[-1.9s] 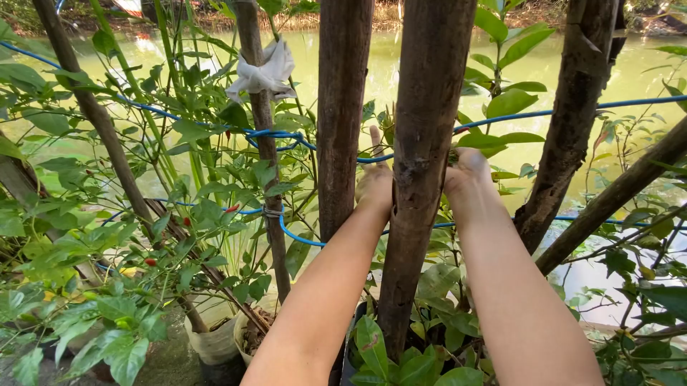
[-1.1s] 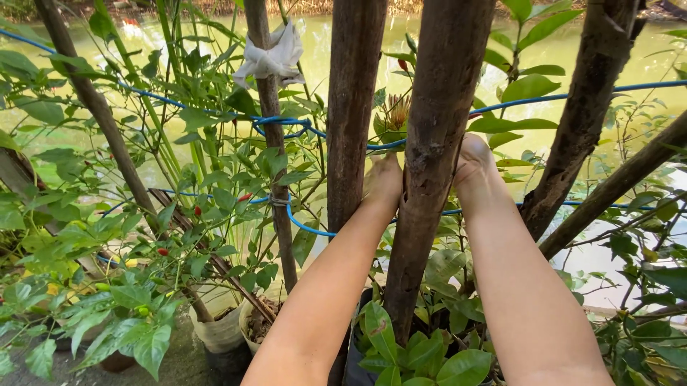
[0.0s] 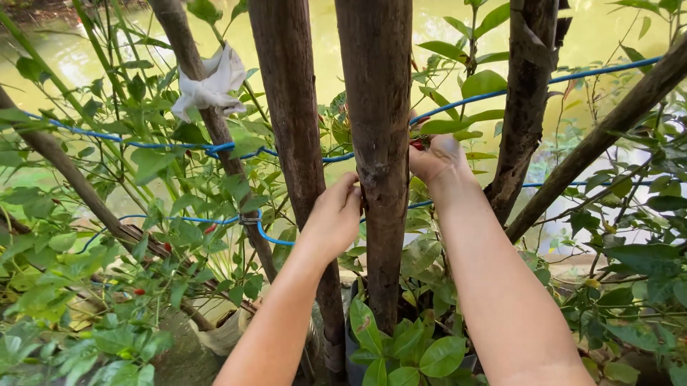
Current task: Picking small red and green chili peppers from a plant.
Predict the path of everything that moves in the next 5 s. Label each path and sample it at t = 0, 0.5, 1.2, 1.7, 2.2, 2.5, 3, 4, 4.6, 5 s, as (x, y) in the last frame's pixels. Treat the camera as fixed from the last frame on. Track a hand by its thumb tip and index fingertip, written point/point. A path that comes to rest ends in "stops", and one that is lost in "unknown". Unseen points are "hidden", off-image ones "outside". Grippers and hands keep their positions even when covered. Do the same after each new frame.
handful of small red and green chili peppers: (420, 143) (409, 138) (393, 131) (381, 129) (392, 156) (407, 158) (430, 160) hidden hidden hidden
left hand: (356, 189)/(366, 178) (362, 194)/(365, 177) (386, 137)/(400, 148) (372, 79)/(392, 71) (446, 19)/(435, 8) (449, 37)/(439, 40) (463, 66)/(459, 70) (474, 112)/(473, 122) (466, 94)/(460, 103) (470, 100)/(456, 99)
right hand: (422, 114)/(406, 106) (421, 117)/(417, 102) (405, 107)/(394, 104) (386, 100)/(377, 93) (429, 129)/(430, 112) (438, 109)/(431, 107) (448, 126)/(434, 124) (472, 126)/(458, 128) (453, 155)/(435, 152) (454, 143)/(443, 139)

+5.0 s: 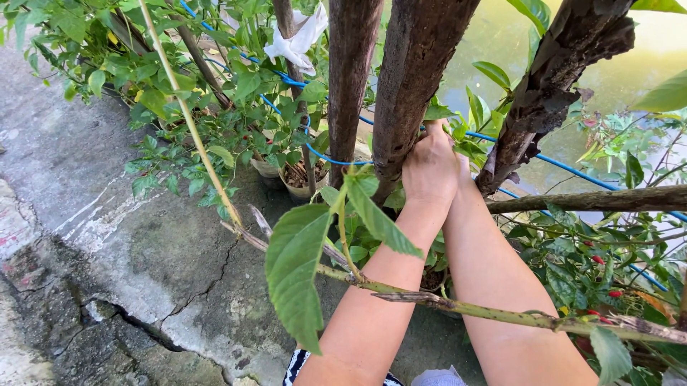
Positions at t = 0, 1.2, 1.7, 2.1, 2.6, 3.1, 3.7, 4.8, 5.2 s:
left hand: (441, 138)/(438, 130) (445, 150)/(441, 144) (441, 140)/(437, 131) (452, 100)/(448, 101) (446, 112)/(444, 119) (444, 106)/(448, 104) (452, 109)/(452, 108) (426, 170)/(424, 157) (423, 178)/(416, 176)
right hand: (449, 137)/(442, 131) (445, 127)/(431, 123) (449, 118)/(441, 117) (461, 121)/(453, 110) (416, 128)/(409, 131) (424, 130)/(418, 131) (440, 118)/(436, 118) (449, 143)/(436, 145) (446, 152)/(439, 150)

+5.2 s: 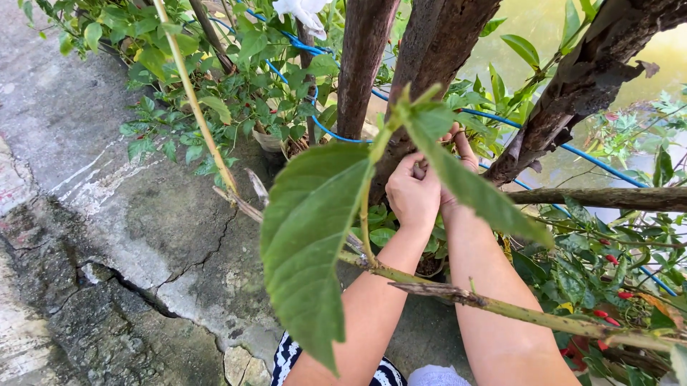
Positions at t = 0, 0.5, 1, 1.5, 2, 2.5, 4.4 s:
handful of small red and green chili peppers: (448, 148) (446, 151) (444, 153) (445, 147) (430, 155) (433, 146) (440, 151)
left hand: (437, 158)/(430, 155) (431, 145)/(429, 148) (436, 141)/(430, 142) (435, 139)/(429, 138) (419, 175)/(418, 167) (434, 166)/(439, 156) outside
right hand: (463, 132)/(456, 129) (454, 129)/(440, 126) (449, 129)/(442, 124) (448, 131)/(444, 127) (452, 125)/(446, 122) (450, 122)/(442, 118) (460, 124)/(454, 120)

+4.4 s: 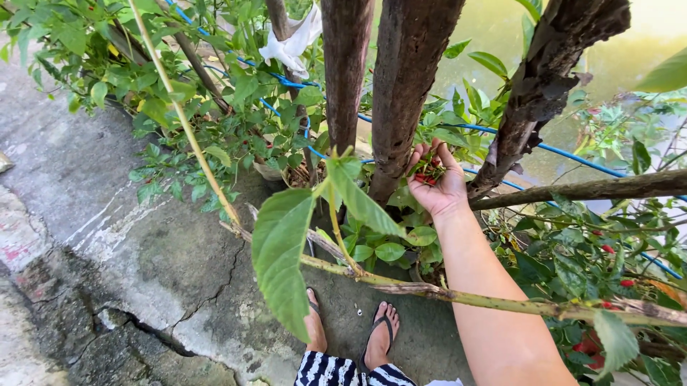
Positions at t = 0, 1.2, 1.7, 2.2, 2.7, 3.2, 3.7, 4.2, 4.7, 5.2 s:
left hand: outside (460, 103)/(464, 100) (452, 97)/(459, 82) (445, 114)/(450, 103) (432, 111)/(425, 103) (437, 118)/(433, 103) (442, 119)/(439, 95) (440, 183)/(443, 169) (438, 182)/(443, 171) (463, 155)/(473, 124)
right hand: (443, 142)/(436, 139) (441, 143)/(422, 140) (445, 139)/(430, 138) (441, 143)/(427, 142) (444, 142)/(426, 144) (443, 145)/(416, 145) (441, 143)/(417, 141) (438, 143)/(428, 141) (440, 143)/(430, 141) (451, 140)/(443, 136)

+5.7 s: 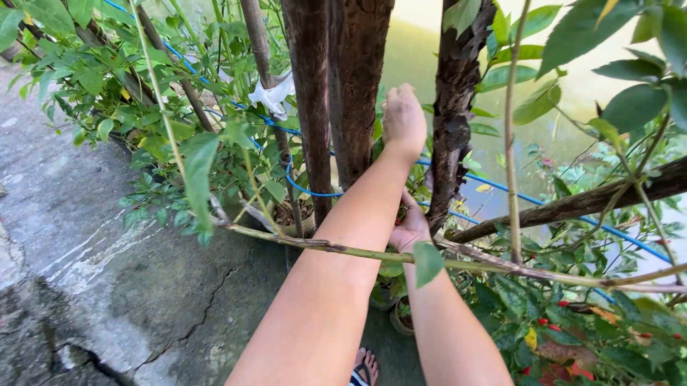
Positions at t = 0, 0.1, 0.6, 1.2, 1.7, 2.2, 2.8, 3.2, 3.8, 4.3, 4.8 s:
handful of small red and green chili peppers: hidden hidden hidden (397, 216) (398, 216) (402, 223) (408, 232) (398, 235) (375, 252) (352, 319) (250, 317)
left hand: (406, 101)/(408, 97) (400, 94)/(402, 95) (399, 115)/(400, 117) (398, 114)/(393, 110) (403, 98)/(402, 99) (428, 207)/(423, 200) (392, 268)/(389, 257) (294, 217)/(295, 212) (268, 224)/(274, 218) (237, 282)/(247, 277) (211, 287)/(225, 281)
right hand: (400, 187)/(383, 188) (399, 189)/(381, 189) (397, 188)/(383, 187) (401, 188)/(385, 188) (400, 190)/(382, 190) (424, 200)/(402, 195) (422, 211)/(413, 213) (413, 205)/(405, 200) (396, 224)/(388, 218) (376, 303)/(366, 290) (273, 289)/(264, 276)

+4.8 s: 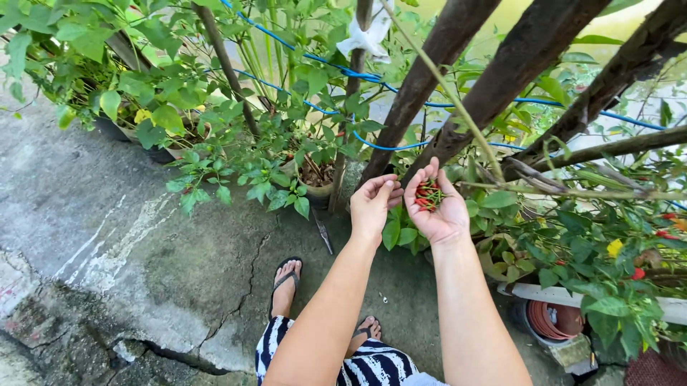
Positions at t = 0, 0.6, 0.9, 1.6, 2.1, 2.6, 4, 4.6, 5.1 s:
handful of small red and green chili peppers: (428, 194) (371, 143) (362, 126) (361, 115) (339, 99) (322, 93) (302, 83) (294, 79) (298, 83)
left hand: (390, 182)/(394, 177) (340, 126)/(346, 122) (331, 106)/(338, 102) (368, 39)/(379, 30) (395, 19)/(416, 7) (397, 8)/outside (380, 52)/(383, 41) (359, 35)/(358, 37) (297, 23)/(300, 20)
right hand: (442, 170)/(436, 160) (387, 122)/(383, 111) (378, 107)/(374, 94) (378, 98)/(373, 81) (358, 80)/(352, 64) (342, 84)/(341, 66) (323, 74)/(326, 60) (315, 71)/(318, 57) (320, 72)/(318, 58)

